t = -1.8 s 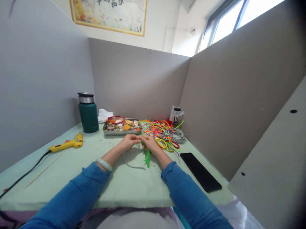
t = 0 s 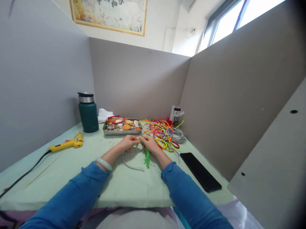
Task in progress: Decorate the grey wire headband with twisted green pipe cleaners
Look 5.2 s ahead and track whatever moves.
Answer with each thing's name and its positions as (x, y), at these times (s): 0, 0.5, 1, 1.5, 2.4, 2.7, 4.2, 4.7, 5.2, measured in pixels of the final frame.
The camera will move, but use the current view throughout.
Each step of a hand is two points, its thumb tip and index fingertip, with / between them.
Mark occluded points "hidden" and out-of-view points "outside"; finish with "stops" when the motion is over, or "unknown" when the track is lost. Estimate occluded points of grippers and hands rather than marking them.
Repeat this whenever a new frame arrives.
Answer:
green pipe cleaners: (147, 153) (147, 153) (147, 153) (147, 152) (142, 148) (142, 148) (148, 153) (147, 151) (147, 153)
right hand: (140, 137)/(142, 144) (140, 137)/(142, 144) (139, 136)/(140, 141) (139, 136)/(136, 139) (139, 145)/(136, 140) (139, 145)/(138, 139) (141, 137)/(143, 143) stops

